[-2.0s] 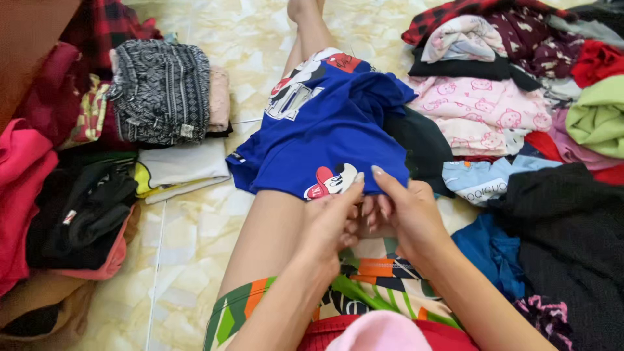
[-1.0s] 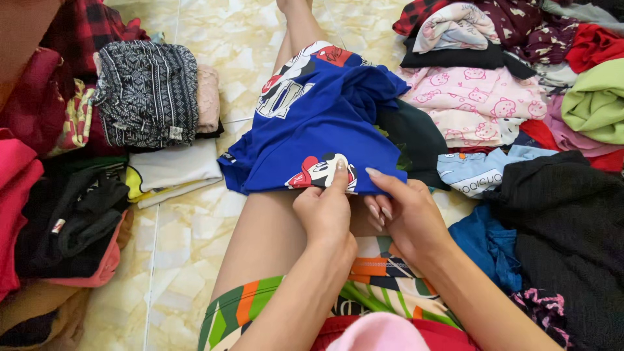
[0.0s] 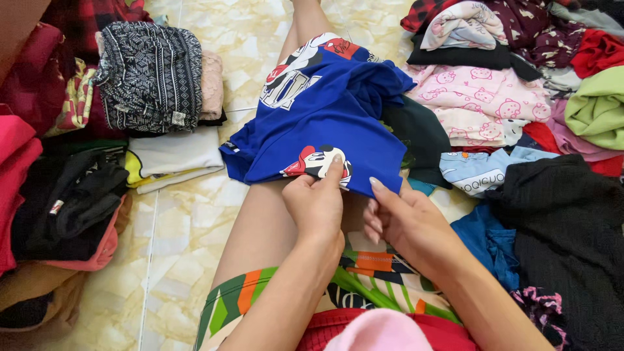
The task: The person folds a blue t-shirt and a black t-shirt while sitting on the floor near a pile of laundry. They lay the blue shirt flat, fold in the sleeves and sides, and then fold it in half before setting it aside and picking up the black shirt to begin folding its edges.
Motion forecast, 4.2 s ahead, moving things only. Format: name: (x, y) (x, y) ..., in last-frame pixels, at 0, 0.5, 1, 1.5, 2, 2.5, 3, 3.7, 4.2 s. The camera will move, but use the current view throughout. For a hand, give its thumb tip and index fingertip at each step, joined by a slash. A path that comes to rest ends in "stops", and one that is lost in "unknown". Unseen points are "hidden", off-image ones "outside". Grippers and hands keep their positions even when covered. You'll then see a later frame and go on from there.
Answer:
blue Mickey Mouse t-shirt: (319, 114) (322, 115) (323, 116) (320, 119) (321, 122) (323, 122) (304, 125) (240, 145) (272, 123)
left hand: (340, 165)/(335, 180) (304, 150)/(312, 169) (302, 156)/(310, 169) (230, 128)/(225, 129) (228, 179)/(228, 185) (323, 138)/(329, 139) (234, 137)/(250, 136) (164, 139)/(186, 147) (148, 135)/(134, 131)
right hand: (371, 186)/(370, 215) (382, 187)/(378, 213) (378, 185)/(383, 212) (405, 182)/(414, 217) (395, 183)/(403, 213) (362, 210)/(368, 220) (353, 139)/(343, 135) (355, 63)/(344, 41) (374, 81)/(401, 74)

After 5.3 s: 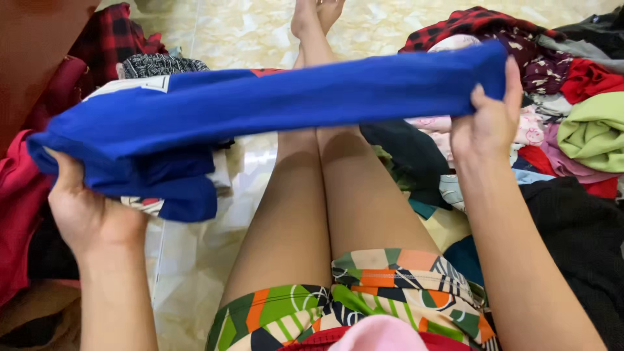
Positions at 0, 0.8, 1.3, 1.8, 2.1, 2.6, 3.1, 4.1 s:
blue Mickey Mouse t-shirt: (253, 105) (299, 139) (276, 157) (276, 135) (299, 160) (284, 175) (279, 180) (284, 183)
left hand: (63, 150)/(97, 117) (156, 200)/(180, 191) (159, 214)/(182, 213) (170, 144)/(191, 154) (165, 177)/(168, 181) (174, 205)/(171, 206) (131, 209)/(127, 206) (149, 227)/(141, 220)
right hand: (470, 101)/(511, 72) (410, 26)/(403, 23) (396, 155)/(402, 162) (435, 96)/(438, 97) (469, 174)/(478, 181) (384, 128)/(377, 148) (460, 86)/(456, 82) (433, 229)/(442, 238)

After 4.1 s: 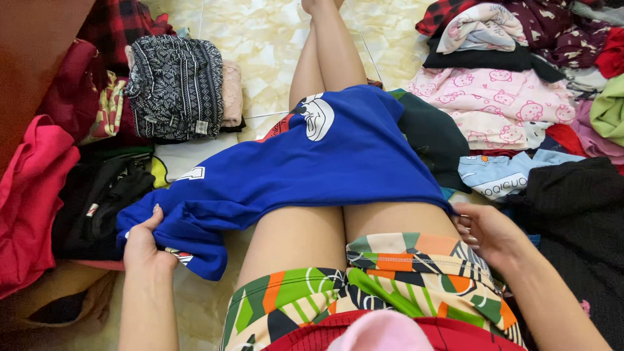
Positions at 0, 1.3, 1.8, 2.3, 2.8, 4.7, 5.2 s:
blue Mickey Mouse t-shirt: (297, 166) (320, 160) outside (324, 61) (288, 119) (296, 85) (417, 127)
left hand: (165, 210)/(157, 203) (200, 163)/(205, 168) (134, 6)/(120, 24) outside/(138, 13) (55, 51)/(61, 71) outside/(69, 33) (298, 169)/(296, 179)
right hand: (452, 213)/(461, 221) (466, 151)/(469, 163) outside (583, 12)/(564, 11) outside/(620, 113) (577, 50)/(576, 54) outside

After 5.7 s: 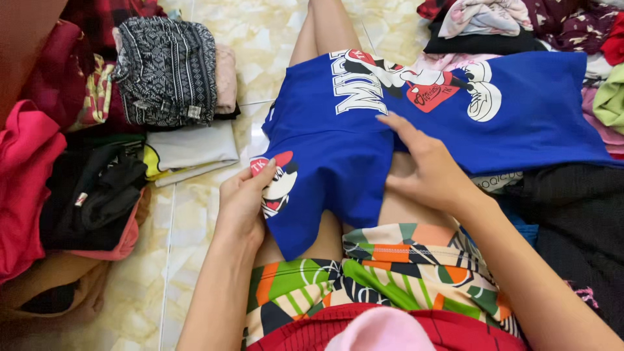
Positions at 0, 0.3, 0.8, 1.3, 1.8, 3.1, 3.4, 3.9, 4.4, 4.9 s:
blue Mickey Mouse t-shirt: (400, 122) (409, 111) (416, 115) (439, 106) (432, 103) (409, 125) (354, 137) (401, 138) (385, 137) (387, 136)
left hand: (281, 162)/(282, 168) (268, 162)/(259, 128) (246, 175)/(271, 137) (291, 105)/(279, 124) (260, 147)/(267, 156) (243, 133)/(235, 142) (155, 134)/(142, 136) (304, 83)/(289, 85) (319, 217)/(299, 178) (319, 209)/(312, 180)
right hand: (378, 187)/(376, 122) (379, 142)/(369, 115) (372, 153)/(360, 142) (371, 102)/(383, 105) (388, 132)/(398, 121) (299, 198)/(277, 166) (213, 204)/(193, 170) (306, 201)/(302, 213) (328, 197)/(334, 214) (308, 120)/(333, 105)

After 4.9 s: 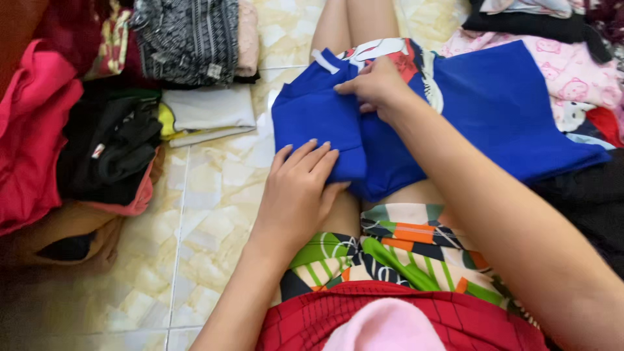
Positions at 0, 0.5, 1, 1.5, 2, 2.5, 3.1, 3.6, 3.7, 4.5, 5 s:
blue Mickey Mouse t-shirt: (424, 117) (423, 118) (429, 115) (425, 118) (357, 120) (389, 111) (383, 113) (387, 110) (400, 113) (379, 124) (387, 110)
left hand: (344, 188)/(339, 157) (344, 179)/(347, 163) (284, 149)/(266, 134) (297, 95)/(287, 101) (215, 79)/(191, 80) outside (383, 207)/(355, 154) (371, 205)/(363, 173) (363, 146)/(357, 125) outside outside/(366, 44)
right hand: (335, 93)/(364, 79) (328, 86)/(336, 63) (327, 195)/(303, 135) (305, 170)/(309, 127) (256, 194)/(241, 157) (393, 116)/(399, 98) (423, 120)/(423, 109) (415, 113)/(432, 98) (411, 78)/(428, 64) (369, 48)/(380, 55) (383, 30)/(379, 11)

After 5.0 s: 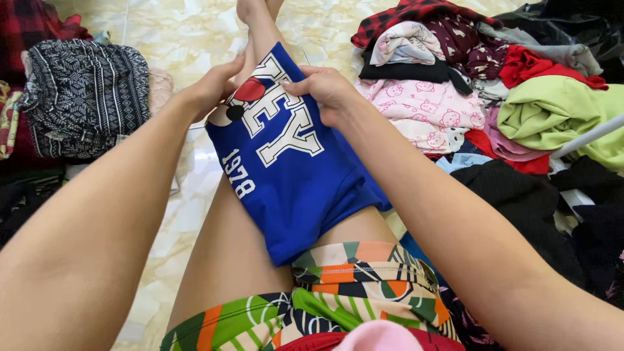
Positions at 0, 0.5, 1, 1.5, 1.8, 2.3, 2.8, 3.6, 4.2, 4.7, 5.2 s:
blue Mickey Mouse t-shirt: (294, 161) (294, 175) (292, 166) (305, 159) (308, 164) (301, 159) (244, 164) (292, 144) (291, 135) (316, 175) (287, 150)
left hand: (245, 58)/(270, 105) (238, 126)/(228, 129) (207, 126)/(190, 133) (257, 145)/(236, 161) (231, 134)/(230, 144) (222, 113)/(212, 117) (134, 126)/(117, 126) (262, 171)/(248, 181) (303, 165)/(298, 180) (272, 149)/(275, 157) (156, 163)/(175, 168)
right hand: (280, 93)/(275, 78) (296, 111)/(308, 118) (324, 160)/(353, 146) (228, 251)/(252, 188) (242, 227)/(247, 194) (253, 230)/(261, 197) (212, 271)/(196, 232) (367, 155)/(371, 158) (302, 168)/(285, 196) (341, 176)/(345, 172) (344, 140)/(345, 132)

